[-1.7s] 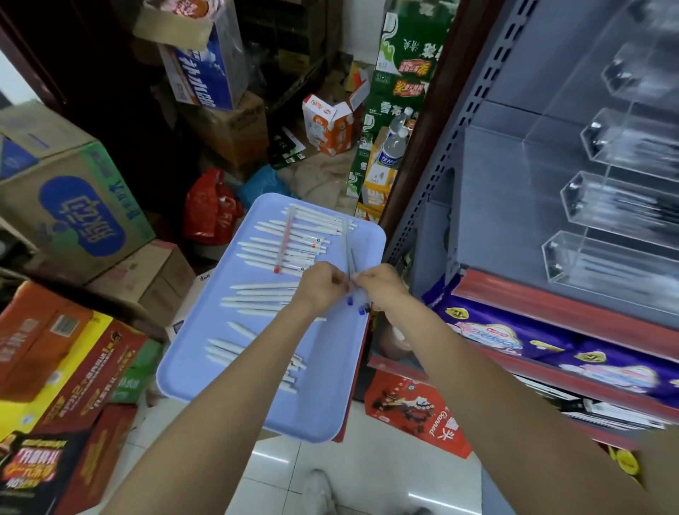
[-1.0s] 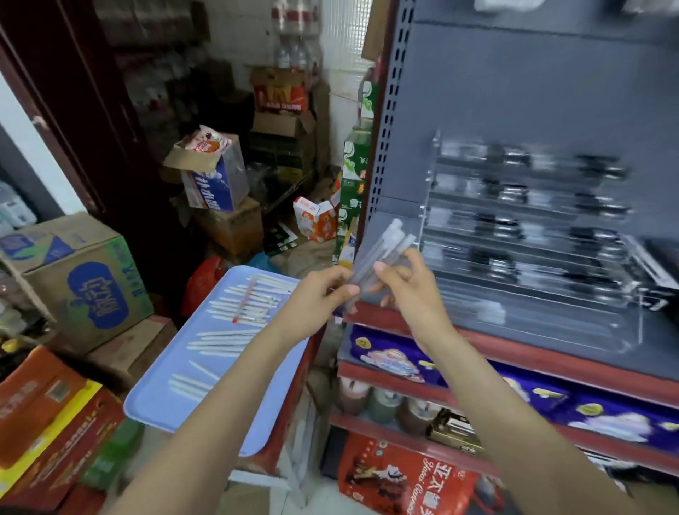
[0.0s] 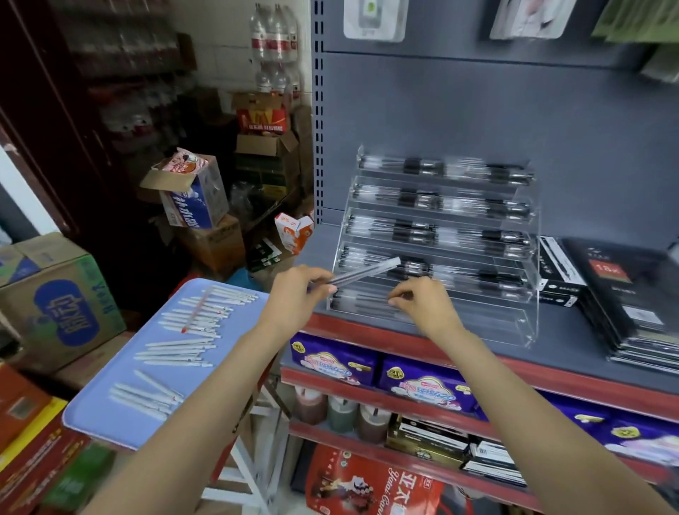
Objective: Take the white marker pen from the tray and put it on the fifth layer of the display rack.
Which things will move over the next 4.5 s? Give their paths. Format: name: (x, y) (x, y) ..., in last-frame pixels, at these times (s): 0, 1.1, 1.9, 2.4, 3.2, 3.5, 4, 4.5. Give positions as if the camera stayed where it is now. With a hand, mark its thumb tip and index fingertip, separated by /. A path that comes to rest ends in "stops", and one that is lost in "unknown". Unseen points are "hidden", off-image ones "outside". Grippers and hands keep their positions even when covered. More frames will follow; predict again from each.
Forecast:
bunch of clear blue-tipped pens: (361, 273) (379, 281) (365, 298) stops
clear red pen: (196, 310) (196, 310) (196, 310) (196, 310) (214, 312) (216, 315) (206, 289) (330, 263)
bunch of white marker pens: (175, 353) (175, 353) (175, 353) (175, 353) (188, 351) (189, 348) (180, 312) (270, 260)
left hand: (334, 282)/(334, 278) (349, 281)/(352, 269) (308, 297)/(312, 289) (143, 347)/(152, 338) (159, 342)/(177, 327) (156, 344)/(175, 331) (171, 332)/(171, 337) (266, 281)/(267, 285)
right hand: (392, 298)/(388, 296) (405, 287)/(402, 268) (344, 301)/(333, 293) (189, 337)/(194, 314) (222, 324)/(221, 326) (226, 330)/(227, 323) (198, 312)/(197, 309) (331, 263)/(319, 262)

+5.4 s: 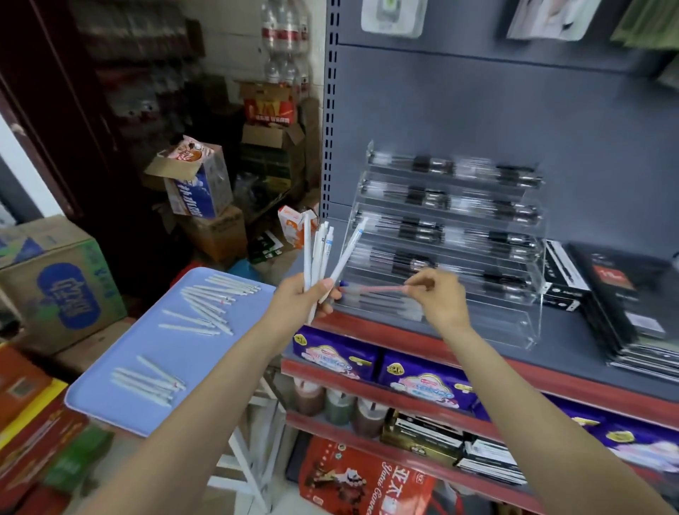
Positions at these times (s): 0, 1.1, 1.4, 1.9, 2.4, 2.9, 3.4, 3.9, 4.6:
clear red pen: (382, 289) (400, 301) stops
bunch of white marker pens: (321, 260) (419, 250) (418, 254) (449, 268) (430, 251) (424, 258) (406, 244) (419, 256) (420, 241)
white marker pen: hidden (470, 299) (465, 311) (489, 315) (489, 315) (489, 315) (489, 315) hidden hidden
white marker pen with blue band: hidden hidden hidden hidden (479, 292) (493, 327) (493, 327) hidden hidden
white marker pen: hidden hidden hidden hidden hidden hidden (491, 276) (462, 314) hidden
left hand: (328, 277)/(334, 286) (438, 272)/(442, 278) (438, 274)/(442, 277) (467, 287)/(477, 292) (440, 270)/(455, 279) (439, 278)/(448, 288) (420, 271)/(430, 276) (427, 280)/(443, 283) (429, 264)/(441, 275)
right hand: (404, 286)/(404, 285) (485, 305)/(480, 299) (504, 319)/(496, 317) (467, 275)/(463, 271) (478, 302)/(470, 291) (471, 295)/(463, 293) (490, 271)/(481, 259) (472, 316)/(465, 309) (482, 271)/(476, 267)

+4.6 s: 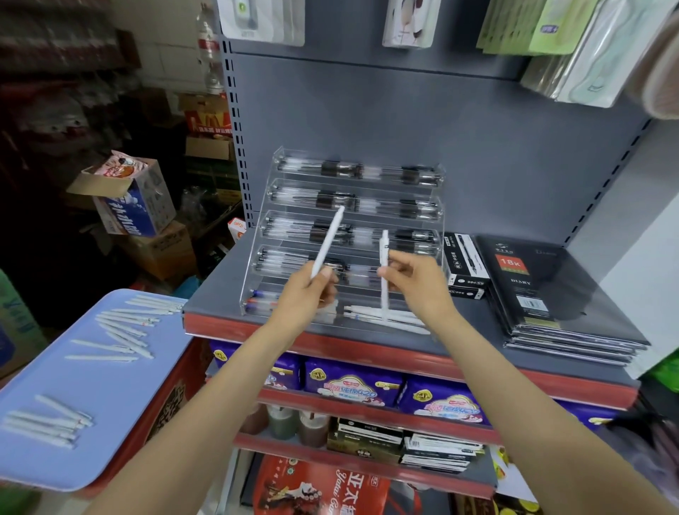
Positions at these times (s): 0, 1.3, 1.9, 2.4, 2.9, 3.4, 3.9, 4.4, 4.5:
bunch of white marker pens: (327, 244) (369, 313) (388, 322) stops
bunch of white marker pens: (47, 424) (47, 424) (47, 424) (47, 424) (42, 405) (49, 358) (167, 289) (313, 260) (323, 264)
white marker pen: hidden hidden hidden hidden hidden hidden hidden (369, 288) (386, 302)
left hand: (327, 266)/(338, 276) (354, 299)/(360, 288) (300, 308)/(306, 298) (6, 420)/(19, 412) (36, 420)/(24, 430) (58, 364)/(64, 373) (158, 305)/(163, 309) (315, 277)/(302, 284) (328, 280)/(313, 286)
right hand: (379, 269)/(374, 266) (384, 312)/(381, 306) (332, 304)/(320, 298) (75, 400)/(85, 381) (46, 432)/(75, 405) (35, 399)/(55, 385) (179, 289)/(191, 268) (397, 295)/(400, 291) (408, 304)/(410, 300)

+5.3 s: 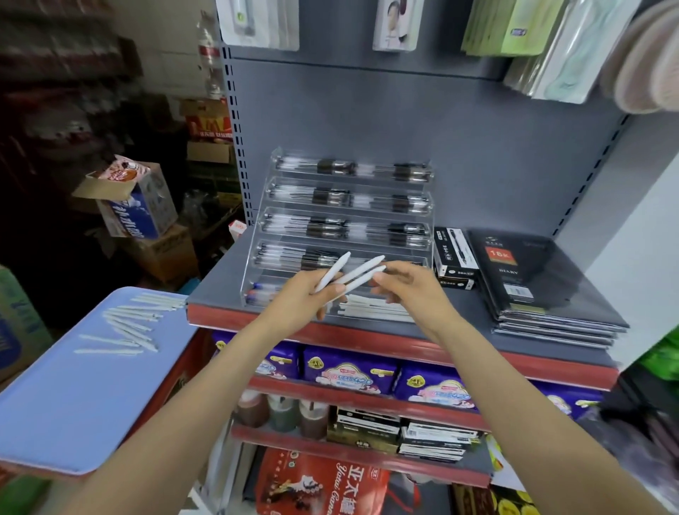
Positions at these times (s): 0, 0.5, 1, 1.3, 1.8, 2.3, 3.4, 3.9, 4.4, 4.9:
bunch of white marker pens: (345, 275) (321, 254) (340, 275) (333, 260) (356, 280) (383, 296) hidden hidden hidden hidden
bunch of white marker pens: (125, 332) (125, 332) (125, 332) (125, 332) (125, 332) (125, 332) (125, 332) (108, 338) (90, 334) (69, 277)
white marker pen: (359, 281) (381, 289) hidden hidden hidden hidden hidden hidden hidden hidden
white marker pen: hidden hidden (360, 278) (374, 282) (376, 297) hidden hidden hidden hidden hidden
left hand: (343, 283)/(351, 281) (318, 262)/(323, 265) (342, 282)/(351, 278) (351, 276)/(349, 275) (350, 284)/(358, 276) (354, 295)/(358, 293) (69, 337)/(79, 327) (74, 360)/(80, 344) (89, 337)/(98, 349) (78, 274)/(88, 283)
right hand: (375, 274)/(370, 268) (407, 287)/(404, 286) (386, 282)/(384, 259) (393, 280)/(388, 279) (405, 290)/(396, 280) (408, 291)/(406, 291) (99, 317)/(103, 306) (107, 348)/(130, 325) (95, 349)/(103, 345) (64, 314)/(83, 304)

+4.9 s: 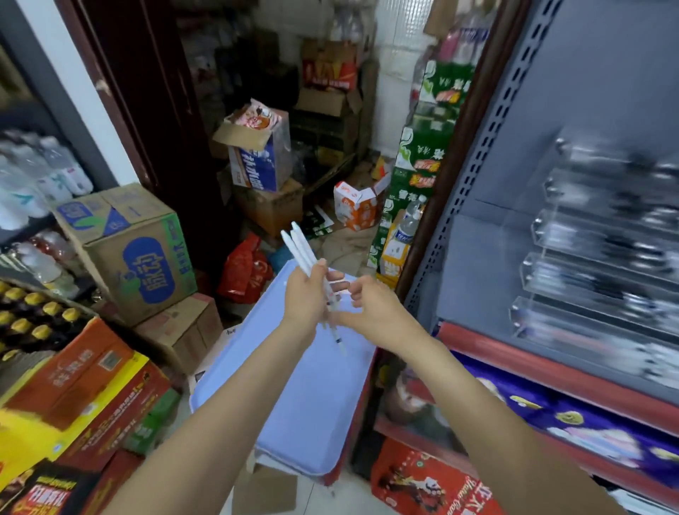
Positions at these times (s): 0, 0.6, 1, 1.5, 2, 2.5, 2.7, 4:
bunch of white marker pens: (308, 260) (629, 296) outside outside outside outside outside outside
white marker pen with red mark: hidden (667, 318) outside outside outside stops
left hand: (323, 262)/(334, 274) (645, 320)/(644, 335) outside outside outside outside outside outside
right hand: (323, 311)/(334, 300) outside outside outside outside outside outside outside

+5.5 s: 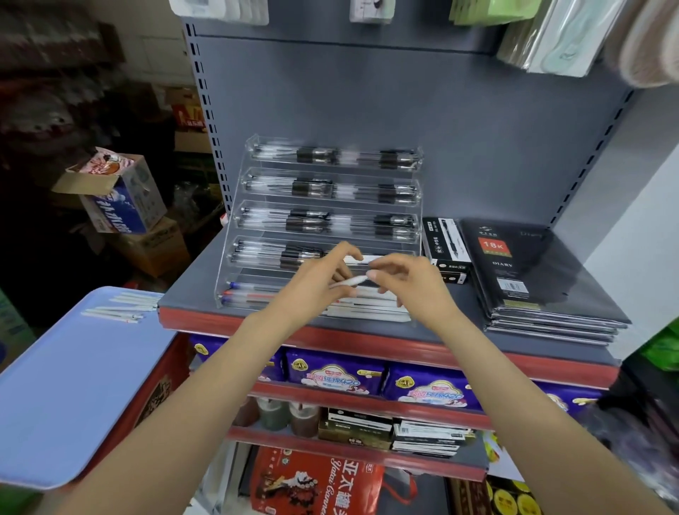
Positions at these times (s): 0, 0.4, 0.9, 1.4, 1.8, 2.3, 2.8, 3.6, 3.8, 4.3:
bunch of white marker pens: (353, 280) (367, 288) (357, 292) (367, 292) stops
bunch of white marker pens: (122, 308) (122, 308) (122, 308) (122, 308) (122, 308) (123, 308) (116, 314) (101, 255) (101, 225) (217, 255)
left hand: (359, 292)/(364, 260) (339, 293)/(343, 289) (337, 295)/(344, 285) (110, 286)/(110, 286) (59, 325)/(69, 305) (81, 324)/(90, 308) (97, 320)/(101, 319) (99, 245)/(106, 253) (94, 224)/(99, 238) (200, 270)/(180, 266)
right hand: (368, 273)/(367, 268) (394, 284)/(390, 282) (372, 294)/(368, 285) (133, 284)/(128, 275) (96, 316)/(118, 293) (110, 325)/(143, 295) (111, 327)/(137, 308) (75, 287)/(83, 279) (88, 265)/(116, 247) (240, 246)/(231, 244)

